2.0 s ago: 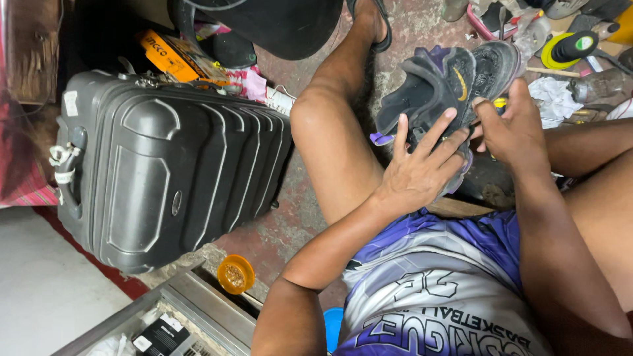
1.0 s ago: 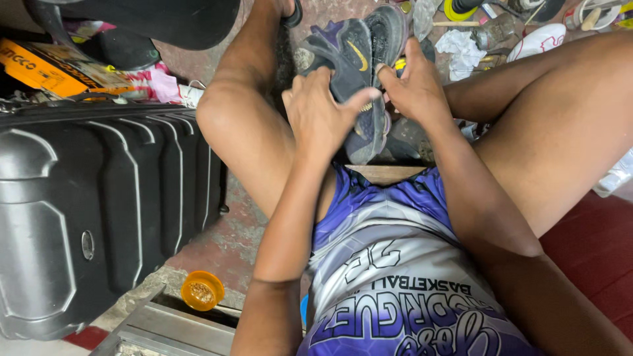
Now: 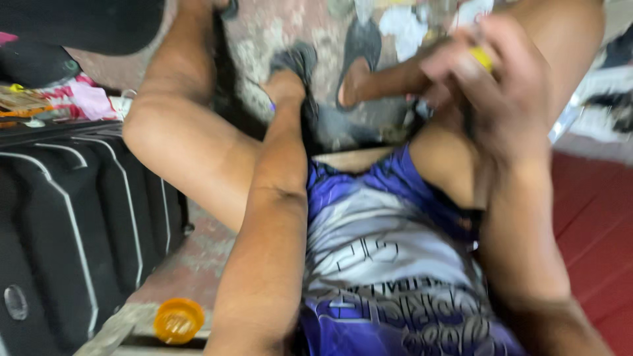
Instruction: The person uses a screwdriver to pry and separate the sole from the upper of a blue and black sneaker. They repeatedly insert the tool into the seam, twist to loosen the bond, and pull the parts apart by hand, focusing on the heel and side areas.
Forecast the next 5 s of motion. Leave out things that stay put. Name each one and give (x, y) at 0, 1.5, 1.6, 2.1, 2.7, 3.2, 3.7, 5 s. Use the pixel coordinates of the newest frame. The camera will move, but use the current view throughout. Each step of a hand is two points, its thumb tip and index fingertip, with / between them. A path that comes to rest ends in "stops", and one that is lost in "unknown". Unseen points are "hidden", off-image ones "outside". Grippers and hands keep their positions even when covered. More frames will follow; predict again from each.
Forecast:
black and blue sneaker with loose sole: (295, 69) (296, 73) (298, 72) (290, 70) (291, 76) (286, 83) (293, 88) (311, 93)
screwdriver with yellow and black handle: (481, 59) (495, 105) (502, 104) (512, 104) hidden hidden (344, 130) hidden
left hand: (297, 78)/(289, 77) (311, 81)/(294, 83) (309, 82)/(294, 82) (303, 84)/(296, 81) (296, 88)/(290, 90) (300, 96)/(276, 95) (304, 95)/(283, 95) (315, 100)/(316, 103)
right hand: (456, 57)/(454, 39) (488, 104)/(484, 98) (489, 104)/(486, 98) (497, 109)/(492, 105) (441, 141)/(438, 130) (394, 142)/(391, 141) (350, 133)/(350, 140) (344, 120)/(343, 133)

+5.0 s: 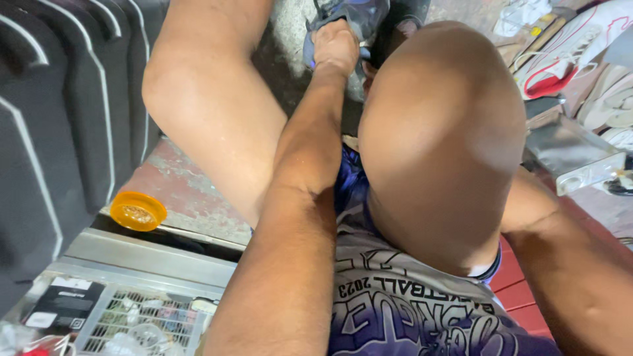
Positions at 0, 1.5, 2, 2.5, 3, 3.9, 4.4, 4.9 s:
black and blue sneaker with loose sole: (348, 20) (337, 34) (348, 40) (376, 40) (343, 29) outside (402, 23) (423, 162)
screwdriver with yellow and black handle: hidden (368, 99) (376, 98) (378, 98) (380, 97) hidden hidden (515, 145)
left hand: (350, 32)/(348, 36) (352, 39)/(316, 39) (353, 46)/(332, 48) (356, 43)/(356, 47) (354, 36)/(326, 39) (333, 17)/(322, 11) (376, 46)/(344, 2) unknown
right hand: (377, 77)/(368, 93) (366, 100)/(362, 95) (371, 103)/(371, 97) (372, 104)/(374, 98) (376, 103)/(379, 97) (469, 123)/(482, 110) (554, 217)/outside (447, 168)/(481, 157)

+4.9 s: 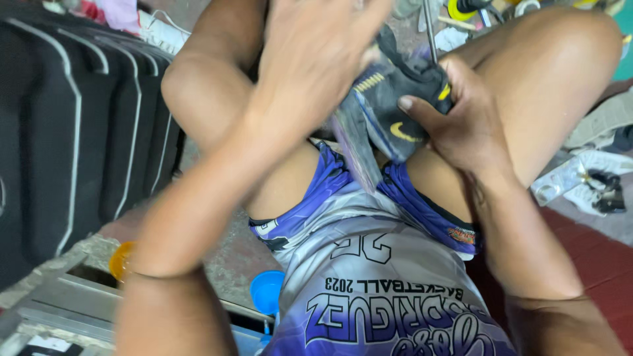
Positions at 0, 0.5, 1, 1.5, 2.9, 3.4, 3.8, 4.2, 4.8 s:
black and blue sneaker with loose sole: (386, 104) (400, 107) (406, 102) (369, 80) (367, 60) (364, 59) (372, 56) (376, 50) (363, 37)
screwdriver with yellow and black handle: (439, 79) (453, 104) (453, 96) (417, 65) (416, 59) (427, 61) (414, 53) (430, 50) (417, 34)
right hand: (402, 106)/(422, 94) (418, 138)/(427, 129) (406, 141)/(409, 127) (375, 122)/(374, 127) (359, 107)/(347, 84) (366, 106)/(353, 80) (360, 109)/(351, 75) (372, 91)/(366, 57) (367, 81)/(353, 61)

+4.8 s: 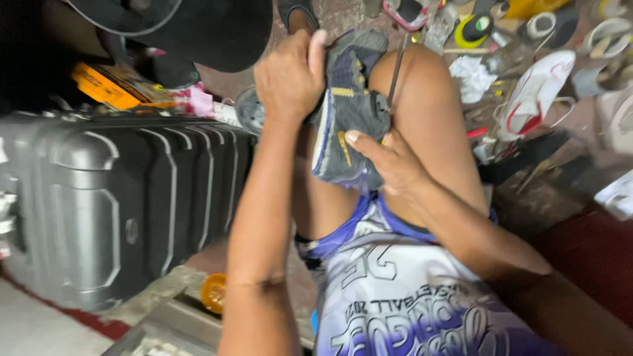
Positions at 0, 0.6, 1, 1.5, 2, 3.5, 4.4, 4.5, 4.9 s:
black and blue sneaker with loose sole: (348, 107) (340, 122) (324, 130) (307, 169) (324, 114) (346, 118) (358, 129) (357, 130) (357, 135)
screwdriver with yellow and black handle: (391, 101) (392, 126) (382, 197) (386, 135) hidden (387, 159) (384, 159) stops
left hand: (329, 34)/(313, 50) (364, 208)/(312, 144) (327, 198)/(296, 141) (264, 214)/(267, 148) (332, 146)/(326, 127) (358, 125)/(338, 136) (369, 136)/(347, 141) (369, 137)/(349, 143) (368, 144)/(355, 153)
right hand: (354, 137)/(345, 123) (347, 161)/(342, 145) (360, 198)/(352, 191) (389, 165)/(369, 137) (364, 157)/(358, 146) (384, 166)/(386, 151) (383, 171)/(385, 161) stops

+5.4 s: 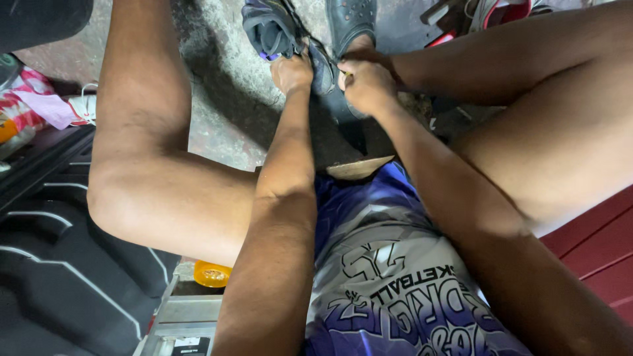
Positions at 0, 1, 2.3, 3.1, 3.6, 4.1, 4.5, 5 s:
black and blue sneaker with loose sole: (287, 38) (280, 36) (281, 44) (279, 40) (283, 38) (261, 39) (246, 119) (229, 196)
screwdriver with yellow and black handle: (338, 67) (333, 72) (327, 71) (335, 77) (331, 77) (331, 6) (341, 69) (330, 150)
left hand: (304, 49)/(294, 66) (295, 47)/(289, 60) (292, 55)/(290, 67) (291, 44)/(282, 61) (291, 43)/(284, 56) (274, 44)/(265, 34) (277, 139)/(259, 118) (298, 215)/(237, 193)
right hand: (348, 78)/(337, 66) (341, 81)/(331, 65) (333, 88)/(328, 74) (345, 88)/(334, 71) (335, 88)/(330, 72) (285, 21)/(323, 6) (301, 88)/(301, 44) (283, 172)/(281, 147)

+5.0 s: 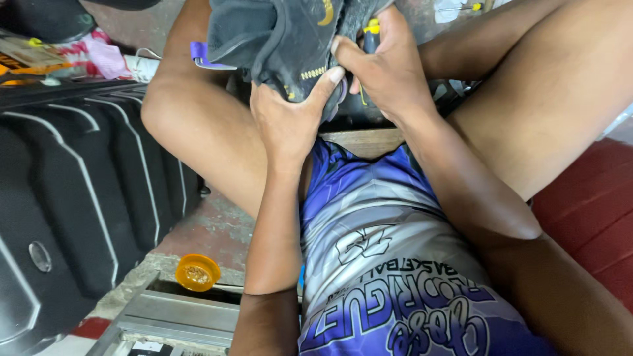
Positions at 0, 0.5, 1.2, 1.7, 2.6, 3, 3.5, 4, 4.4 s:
black and blue sneaker with loose sole: (292, 47) (258, 64) (296, 95) (324, 93) (340, 132) (359, 115) (343, 142) (356, 149) (334, 157)
screwdriver with yellow and black handle: (372, 30) (361, 60) (358, 73) (384, 53) (363, 34) (353, 25) (338, 107) (331, 102) (335, 102)
left hand: (336, 74)/(297, 51) (281, 88)/(271, 81) (224, 166)/(183, 98) (325, 171)/(307, 140) (308, 133)/(291, 91) (312, 127)/(283, 97) (307, 141)/(289, 115) (304, 144)/(286, 117) (306, 145)/(285, 121)
right hand: (335, 40)/(340, 21) (322, 62)/(323, 52) (330, 89)/(351, 46) (351, 55)/(356, 36) (345, 102)/(339, 88) (368, 87)/(360, 60) (348, 171)/(341, 121) (344, 170)/(339, 128) (341, 165)/(334, 134)

